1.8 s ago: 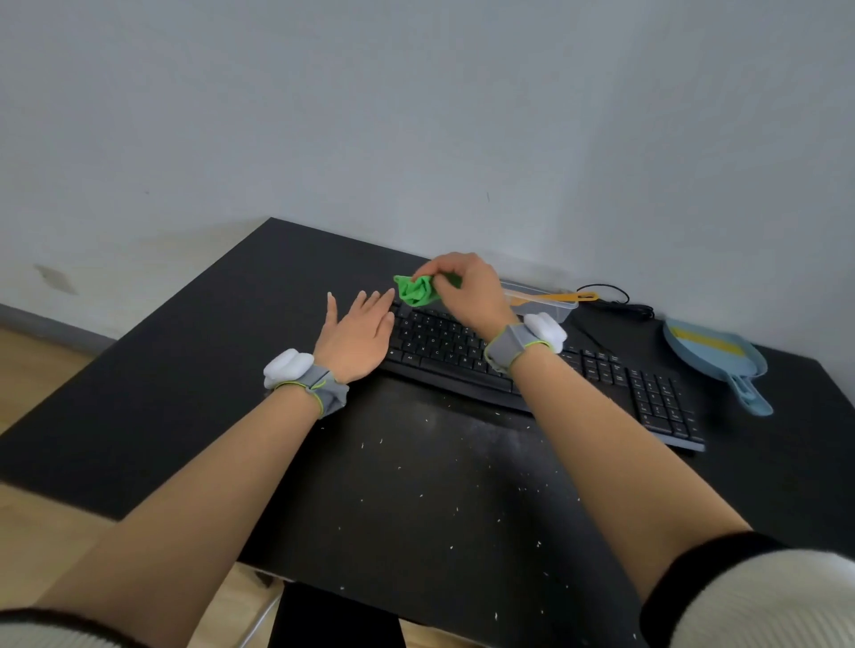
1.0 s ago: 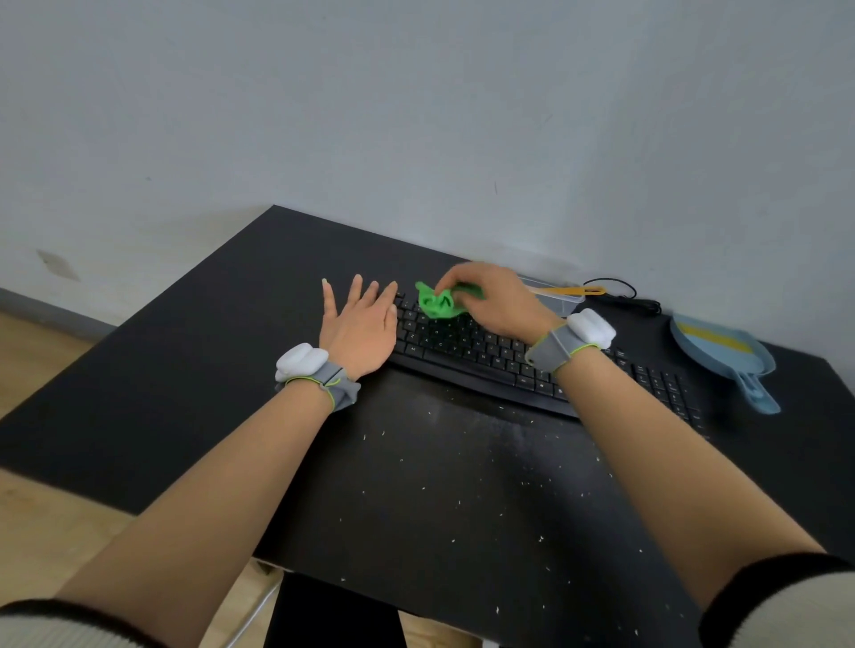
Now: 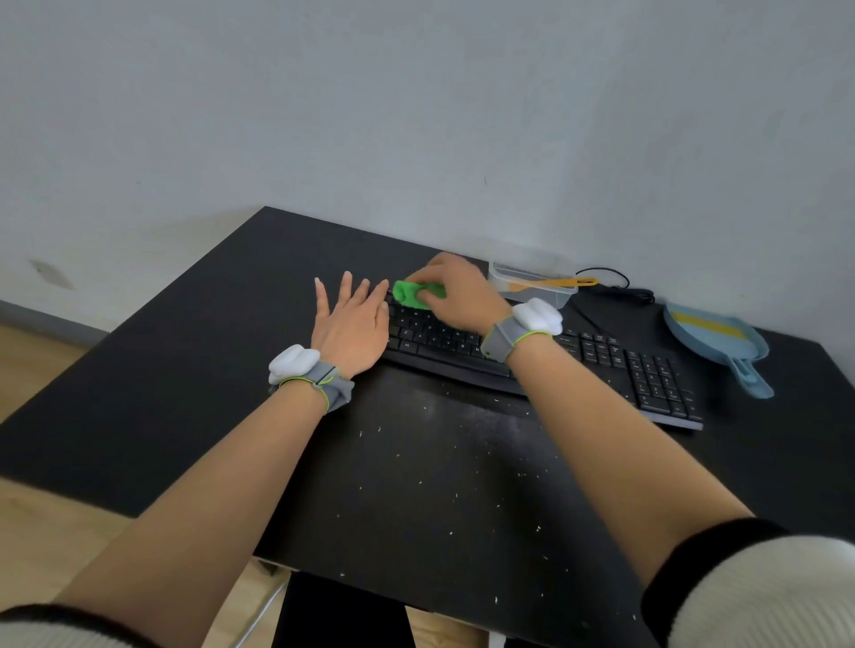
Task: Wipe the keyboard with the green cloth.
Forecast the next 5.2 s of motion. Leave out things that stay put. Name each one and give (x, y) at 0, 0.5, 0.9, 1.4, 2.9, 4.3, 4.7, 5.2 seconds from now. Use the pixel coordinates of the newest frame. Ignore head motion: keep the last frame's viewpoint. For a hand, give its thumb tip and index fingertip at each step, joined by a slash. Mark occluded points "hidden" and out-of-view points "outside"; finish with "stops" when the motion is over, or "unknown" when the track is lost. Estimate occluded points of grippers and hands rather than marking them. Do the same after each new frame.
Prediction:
green cloth: (415, 294) (473, 313) (426, 341) (448, 355) (467, 301) (483, 313) (510, 308) (511, 344)
left hand: (380, 303)/(382, 276) (379, 302)/(381, 276) (379, 302)/(382, 276) (378, 303)/(380, 277) (378, 301)/(383, 276) (431, 313)/(434, 284) stops
right hand: (423, 294)/(409, 285) (465, 288)/(444, 285) (445, 347)/(416, 336) (443, 332)/(421, 325) (471, 304)/(460, 288) (485, 319)/(479, 296) (505, 310)/(494, 292) (507, 346)/(489, 333)

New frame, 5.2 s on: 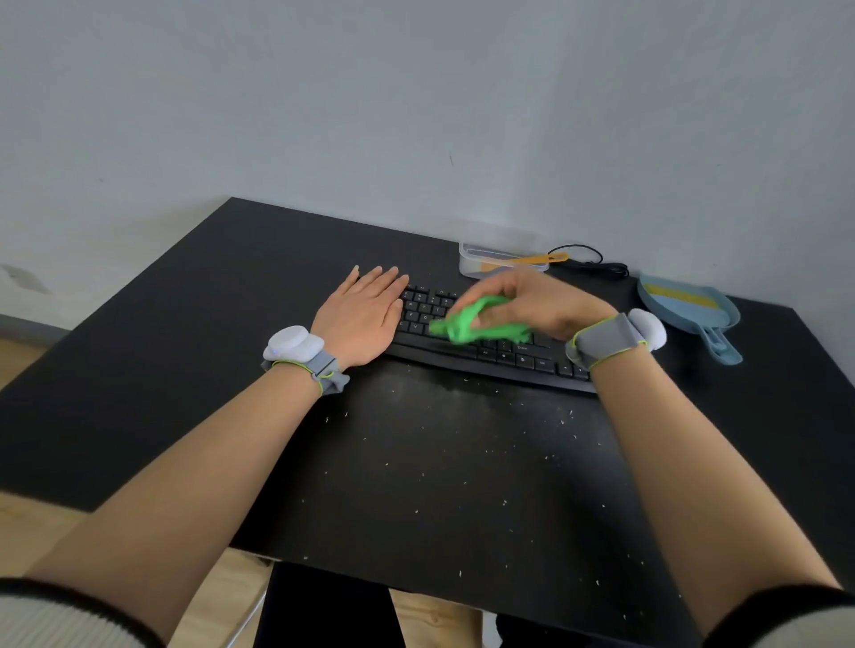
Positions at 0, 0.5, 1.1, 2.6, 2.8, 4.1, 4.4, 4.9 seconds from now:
green cloth: (476, 323) (485, 312) (520, 316) (546, 316) (506, 285) (528, 363) (481, 345) (588, 334)
left hand: (396, 297)/(403, 270) (395, 297)/(402, 270) (413, 292)/(412, 263) (457, 305)/(460, 279) stops
right hand: (472, 325)/(454, 313) (486, 316)/(470, 303) (516, 318)/(503, 304) (540, 317)/(522, 307) (499, 287)/(491, 274) (515, 351)/(499, 353) (480, 350)/(459, 339) (583, 335)/(562, 335)

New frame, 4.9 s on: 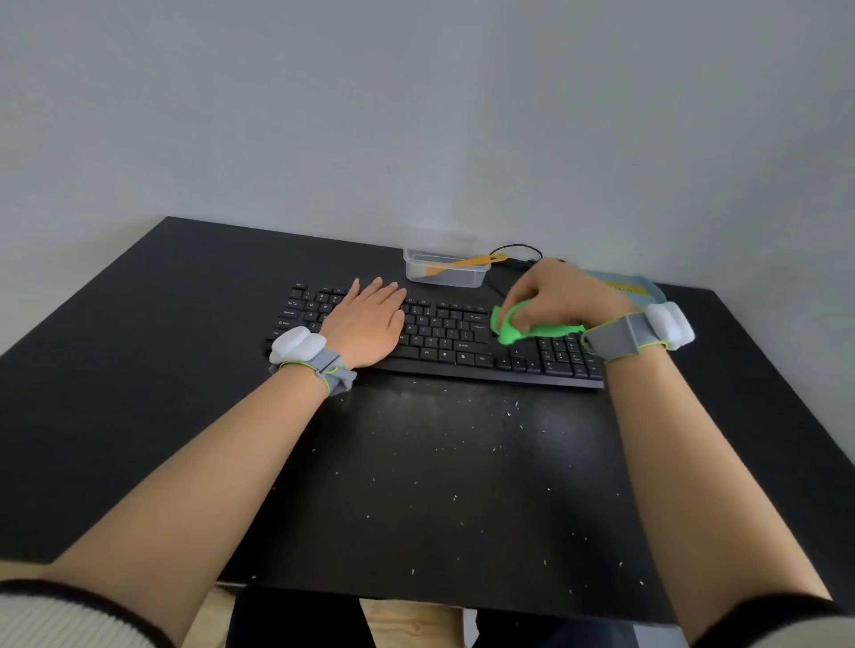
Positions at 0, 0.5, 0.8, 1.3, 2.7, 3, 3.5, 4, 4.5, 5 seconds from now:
green cloth: (524, 327) (537, 338) (452, 306) (496, 302) (482, 313) (519, 319) (533, 320) (513, 364) (563, 327) (549, 307)
left hand: (398, 307)/(400, 283) (432, 311)/(429, 286) (434, 311)/(430, 281) (434, 311)/(428, 286) (432, 310)/(426, 288) (430, 309)/(425, 287) (430, 310)/(425, 287) (431, 311)/(425, 289) (423, 307)/(418, 285) (507, 328)/(498, 295)
right hand: (520, 329)/(500, 330) (529, 334)/(508, 335) (446, 304)/(436, 292) (505, 303)/(486, 296) (495, 313)/(475, 305) (541, 320)/(508, 315) (541, 320)/(517, 308) (538, 356)/(505, 358) (577, 323)/(546, 319) (563, 310)/(537, 299)

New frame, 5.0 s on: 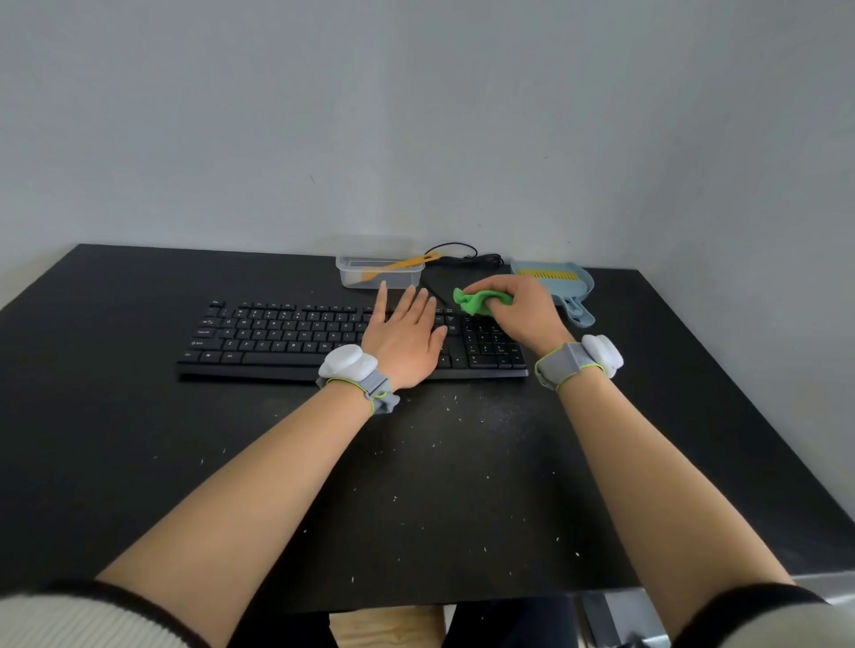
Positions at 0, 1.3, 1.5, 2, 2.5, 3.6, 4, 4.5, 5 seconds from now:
green cloth: (478, 301) (460, 306) (470, 316) (505, 350) (507, 370) (541, 355) (546, 339) (517, 340) (538, 353)
left hand: (439, 324)/(430, 294) (433, 326)/(429, 296) (434, 326)/(430, 297) (433, 325)/(429, 297) (433, 326)/(429, 296) (435, 326)/(431, 296) (440, 324)/(434, 294) (442, 321)/(436, 293) (333, 300)/(326, 283)
right hand: (491, 302)/(465, 294) (475, 307)/(448, 300) (491, 315)/(462, 307) (525, 344)/(495, 343) (529, 359)/(496, 365) (532, 338)/(516, 338) (544, 320)/(523, 304) (503, 353)/(504, 324) (529, 358)/(511, 346)

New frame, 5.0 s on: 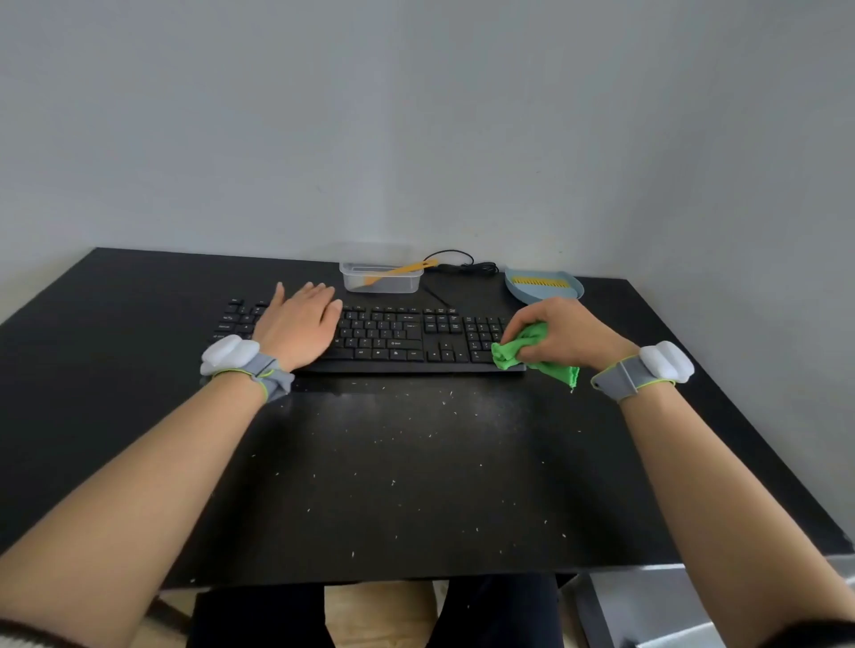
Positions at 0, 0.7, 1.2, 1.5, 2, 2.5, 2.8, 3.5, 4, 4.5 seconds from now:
green cloth: (529, 351) (451, 361) (370, 360) (313, 350) (369, 353) (407, 317) (389, 296) (391, 275) (401, 289) (400, 278)
left hand: (337, 301)/(330, 286) (252, 310)/(253, 292) (228, 316)/(234, 281) (224, 316)/(230, 281) (225, 325)/(232, 289) (271, 306)/(277, 288) (317, 276)/(320, 265) (367, 287)/(366, 280) (373, 294)/(378, 254) (381, 295)/(392, 249)
right hand: (520, 357)/(503, 345) (427, 362)/(421, 349) (335, 362)/(334, 344) (290, 351)/(274, 341) (370, 349)/(348, 366) (389, 308)/(375, 293) (364, 264)/(372, 269) (387, 238)/(387, 253) (392, 255)/(384, 265) (389, 253)/(388, 274)

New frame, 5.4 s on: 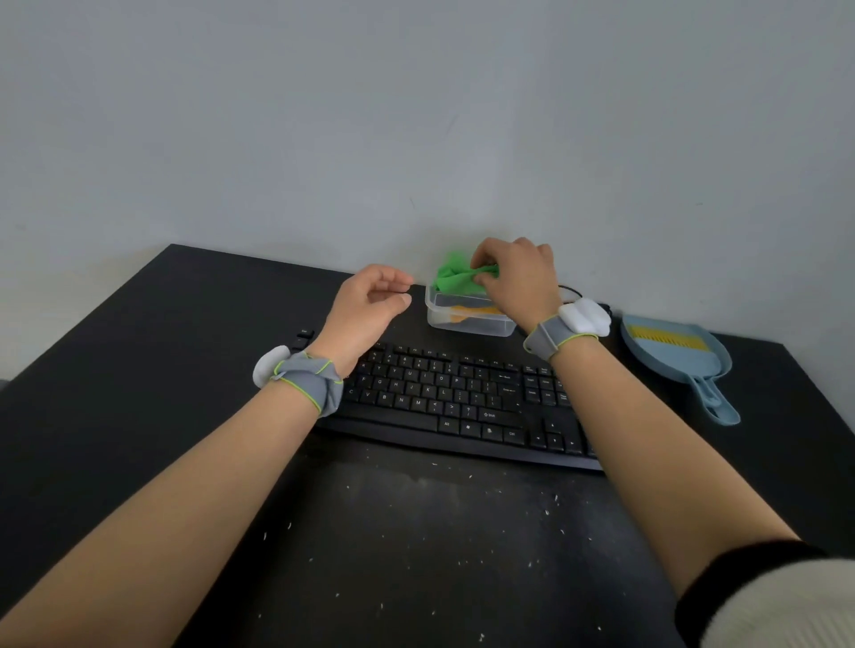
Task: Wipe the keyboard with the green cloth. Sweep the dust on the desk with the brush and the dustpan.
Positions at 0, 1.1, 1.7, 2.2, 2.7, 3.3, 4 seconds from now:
blue dustpan with nested brush: (677, 353) (677, 353) (676, 353) (689, 345) (597, 309) (549, 301) (548, 305)
left hand: (402, 301)/(407, 283) (505, 329)/(514, 322) (560, 346)/(565, 340) (579, 366)/(584, 360) (628, 362)/(633, 374) (552, 353)/(570, 348) (539, 358)/(568, 358)
right hand: (480, 276)/(475, 265) (627, 350)/(629, 347) (681, 390)/(726, 373) (711, 400)/(732, 359) (641, 395)/(647, 337) (556, 402)/(559, 365) (541, 406)/(559, 397)

